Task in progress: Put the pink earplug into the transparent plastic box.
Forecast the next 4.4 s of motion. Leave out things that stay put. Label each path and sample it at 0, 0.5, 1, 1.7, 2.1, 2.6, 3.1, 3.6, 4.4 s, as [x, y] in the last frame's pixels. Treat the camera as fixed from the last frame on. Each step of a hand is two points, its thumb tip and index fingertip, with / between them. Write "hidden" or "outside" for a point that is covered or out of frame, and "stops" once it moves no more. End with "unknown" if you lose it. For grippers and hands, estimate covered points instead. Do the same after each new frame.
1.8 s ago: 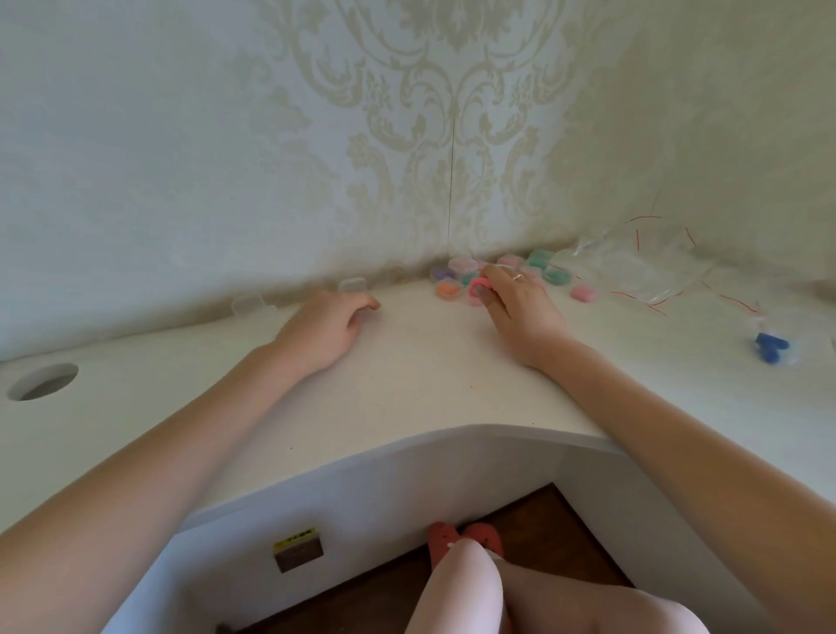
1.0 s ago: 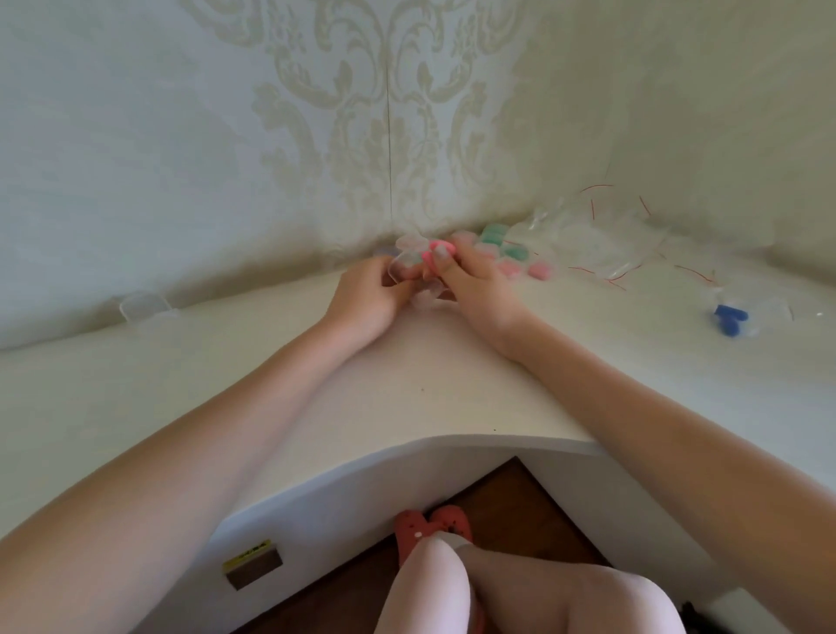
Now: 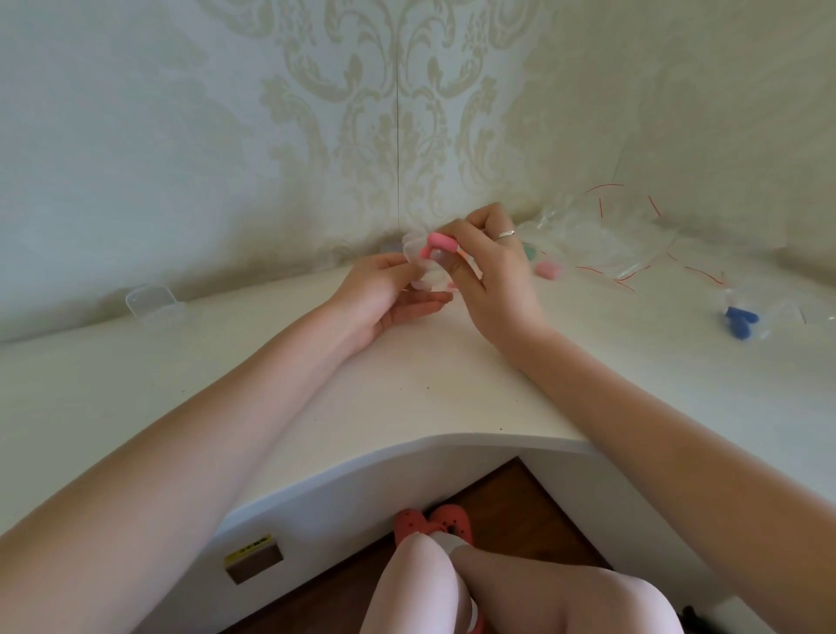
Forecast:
pair of pink earplugs: [439, 244] [446, 246] [435, 264] [430, 276] [430, 275] [431, 274] [432, 273] [428, 277] [419, 278]
small transparent hinged box: [426, 265] [434, 274] [425, 278] [428, 276] [426, 288] [431, 283] [428, 274] [428, 273] [419, 270]
left hand: [428, 271]/[436, 269] [433, 256]/[448, 264] [437, 276]/[447, 266] [437, 275]/[448, 269] [436, 275]/[454, 273] [435, 280]/[455, 275] [429, 283]/[450, 269] [429, 277]/[450, 268] [411, 255]/[448, 261]
right hand: [436, 242]/[427, 249] [442, 250]/[433, 255] [432, 265]/[419, 267] [489, 273]/[464, 279] [435, 272]/[435, 267] [436, 277]/[431, 271] [427, 280]/[434, 264] [434, 260]/[438, 266] [429, 263]/[426, 253]

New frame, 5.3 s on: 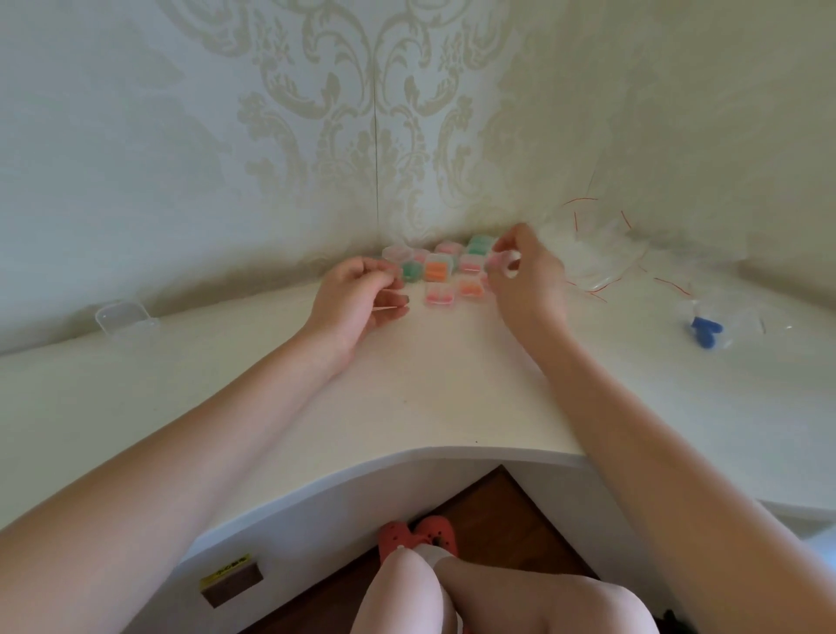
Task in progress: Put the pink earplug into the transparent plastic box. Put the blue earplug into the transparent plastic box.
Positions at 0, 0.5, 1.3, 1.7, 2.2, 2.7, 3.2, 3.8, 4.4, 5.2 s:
pair of blue earplugs: [705, 331] [705, 331] [652, 301] [622, 285] [480, 279] [463, 317] [413, 281] [450, 235] [458, 259] [468, 292]
small clear zip bag: [726, 325] [726, 325] [664, 296] [630, 280] [461, 264] [457, 292] [442, 267] [446, 246] [452, 278] [458, 276]
left hand: [392, 275]/[399, 275] [519, 314]/[534, 269] [540, 296]/[535, 278] [537, 296]/[531, 267] [435, 274]/[432, 272] [436, 270]/[431, 261] [432, 263]/[415, 259] [385, 231]/[386, 229] [447, 258]/[450, 279] [439, 260]/[427, 291]
right hand: [500, 264]/[495, 252] [554, 288]/[556, 252] [682, 326]/[674, 303] [645, 283]/[616, 260] [496, 278]/[489, 264] [479, 263]/[473, 263] [476, 271]/[478, 261] [495, 252]/[502, 253] [449, 283]/[470, 288] [482, 275]/[478, 273]

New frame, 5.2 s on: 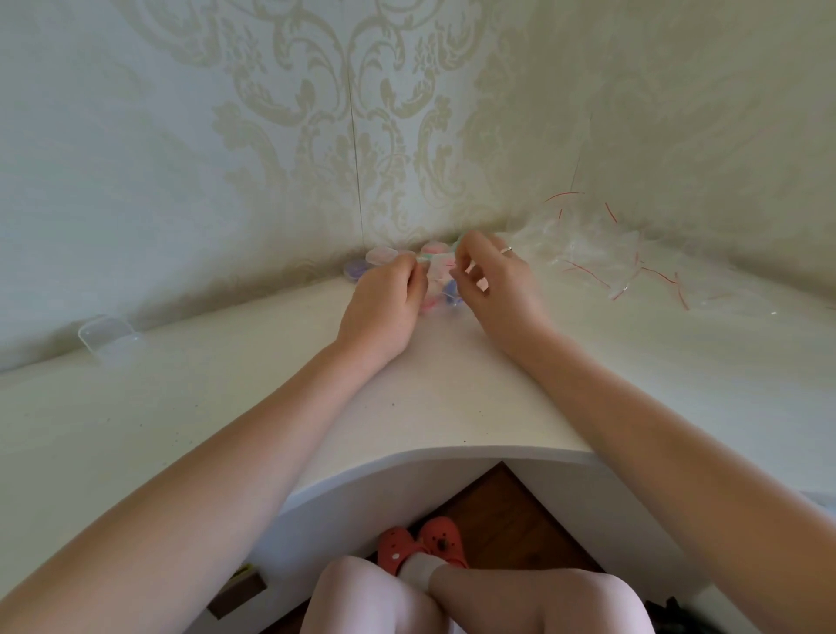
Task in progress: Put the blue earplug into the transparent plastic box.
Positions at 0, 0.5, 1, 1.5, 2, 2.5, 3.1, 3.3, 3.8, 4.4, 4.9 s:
pair of blue earplugs: [452, 292] [440, 241] [433, 264] [431, 265] [448, 258] [441, 267] [446, 259] [411, 289] hidden hidden hidden
small transparent hinged box: [110, 339] [110, 339] [110, 339] [110, 339] [110, 339] [110, 339] [110, 339] [110, 339] [110, 339] [110, 339] [137, 332]
small clear zip bag: [441, 276] [453, 254] [441, 264] [442, 264] [435, 261] [420, 261] [385, 213] [405, 231] [433, 258] [575, 228] [556, 238]
left hand: [422, 261]/[411, 293] [430, 243]/[424, 264] [419, 269]/[409, 251] [418, 272]/[420, 270] [421, 266]/[424, 270] [406, 266]/[413, 268] [382, 250]/[419, 254] [407, 264]/[437, 264] [418, 264]/[418, 272] [368, 290]/[363, 279] [156, 329]/[126, 322]
right hand: [466, 274]/[462, 272] [464, 277]/[458, 209] [446, 283]/[423, 269] [457, 284]/[418, 246] [447, 271]/[436, 254] [440, 276]/[437, 266] [447, 264]/[450, 267] [409, 301]/[423, 289] [462, 262]/[442, 252] [543, 271]/[547, 275] [533, 270]/[521, 251]

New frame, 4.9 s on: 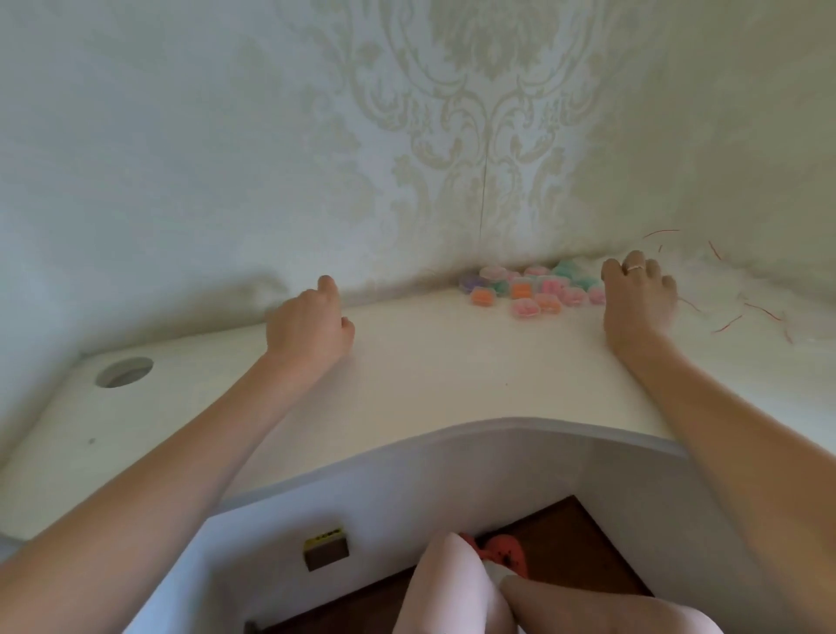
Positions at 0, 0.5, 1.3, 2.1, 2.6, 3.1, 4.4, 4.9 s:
pair of blue earplugs: hidden hidden [505, 316] [536, 270] [530, 287] [526, 288] [505, 296] [518, 275]
small transparent hinged box: [325, 308] [343, 306] [527, 271] [505, 269] [525, 280] [529, 280] [489, 271] [519, 275]
small clear zip bag: [656, 265] [633, 273] stops
left hand: [337, 308]/[322, 301] [343, 303]/[336, 309] [524, 253]/[529, 273] [498, 249]/[506, 269] [518, 266]/[529, 289] [529, 297]/[546, 290] [495, 290]/[504, 286] [529, 289]/[541, 280]
right hand: [630, 294]/[620, 277] [462, 284]/[444, 273] [554, 252]/[546, 281] [541, 279]/[547, 276] [534, 278]/[540, 281] [529, 285]/[548, 278] [504, 305]/[511, 293] [538, 275]/[523, 268]

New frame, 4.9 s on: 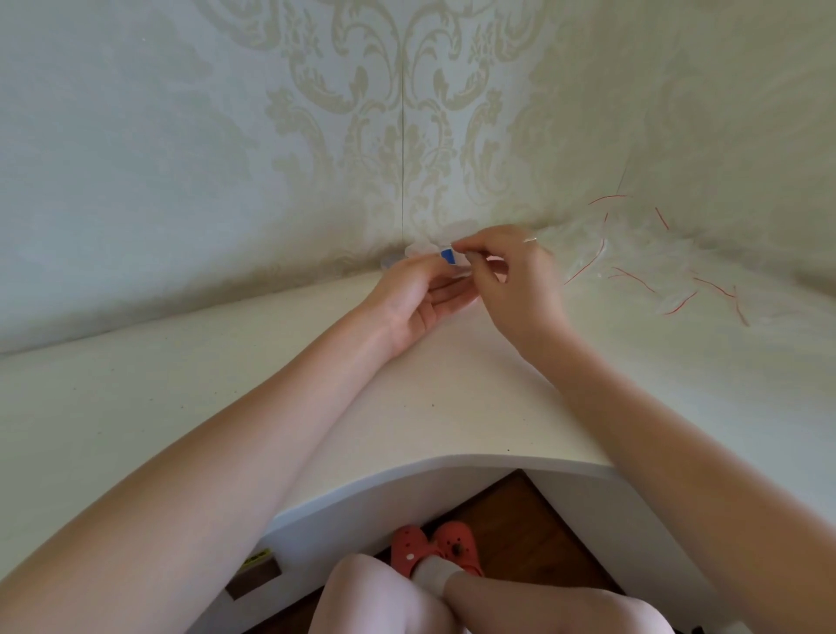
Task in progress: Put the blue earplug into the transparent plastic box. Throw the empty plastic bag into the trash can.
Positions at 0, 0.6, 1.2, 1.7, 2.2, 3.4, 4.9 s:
pair of blue earplugs: [449, 256] [451, 254] [456, 267] [469, 267] [424, 262] hidden [415, 302]
small transparent hinged box: [451, 256] [451, 250] [456, 260] [468, 264] [424, 261] hidden [415, 302]
bunch of empty clear zip bags: [643, 255] [643, 255] [643, 255] [643, 255] [643, 255] [643, 255] [627, 247]
clear box with orange earplugs: hidden hidden hidden hidden [486, 287] [503, 323] hidden
left hand: [463, 274]/[477, 262] [453, 270]/[475, 261] [439, 254]/[470, 272] [470, 269]/[469, 251] [432, 263]/[418, 232] [493, 303]/[452, 243] [644, 289]/[604, 190]
right hand: [474, 255]/[455, 248] [464, 253]/[455, 261] [453, 274]/[453, 229] [480, 248]/[467, 261] [529, 253]/[529, 222] [481, 238]/[476, 258] [621, 227]/[608, 232]

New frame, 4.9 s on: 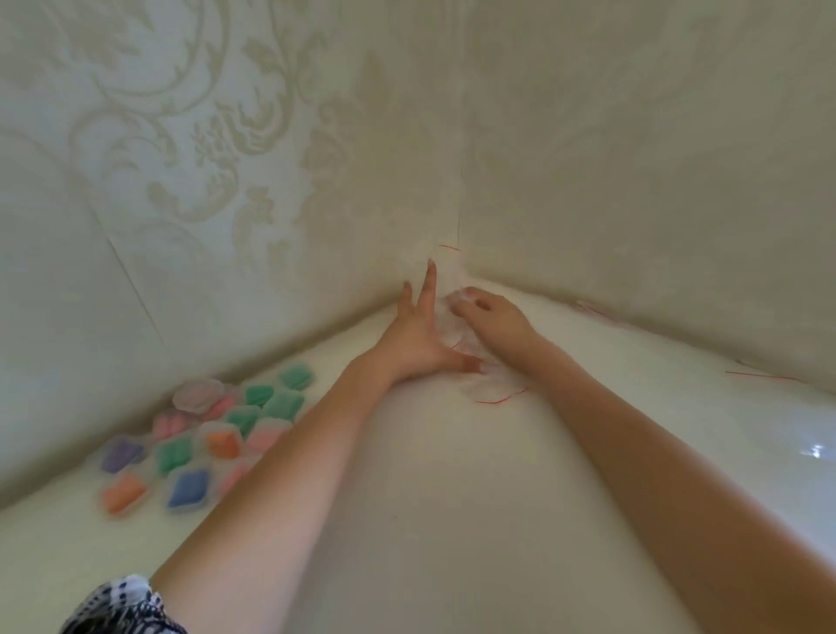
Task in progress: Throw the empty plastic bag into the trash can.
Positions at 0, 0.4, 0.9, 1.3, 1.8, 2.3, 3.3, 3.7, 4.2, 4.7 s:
bunch of empty clear zip bags: [460, 329] [461, 323] [448, 326] [472, 333] [549, 341] [595, 338] [648, 385] [608, 377] [649, 397] outside
small clear zip bag: [596, 312] [596, 312] [596, 312] [596, 312] [577, 303] [602, 304] [661, 333] [617, 327] [642, 338] outside
small clear zip bag: [784, 412] [784, 412] [784, 412] [784, 412] [784, 412] [784, 412] [709, 399] [631, 406] hidden hidden
left hand: [488, 369]/[430, 262] [459, 335]/[450, 325] [464, 349]/[414, 294] [485, 345]/[458, 328] [555, 356]/[526, 331] [623, 384]/[598, 358] [638, 428]/[641, 378] [633, 411]/[571, 377] [672, 413]/[603, 386] outside
right hand: [453, 301]/[446, 305] [494, 271]/[479, 280] [443, 301]/[434, 292] [473, 298]/[474, 307] [586, 310]/[586, 267] [607, 301]/[581, 314] [731, 400]/[690, 377] [631, 394]/[595, 367] [670, 370]/[628, 374] outside

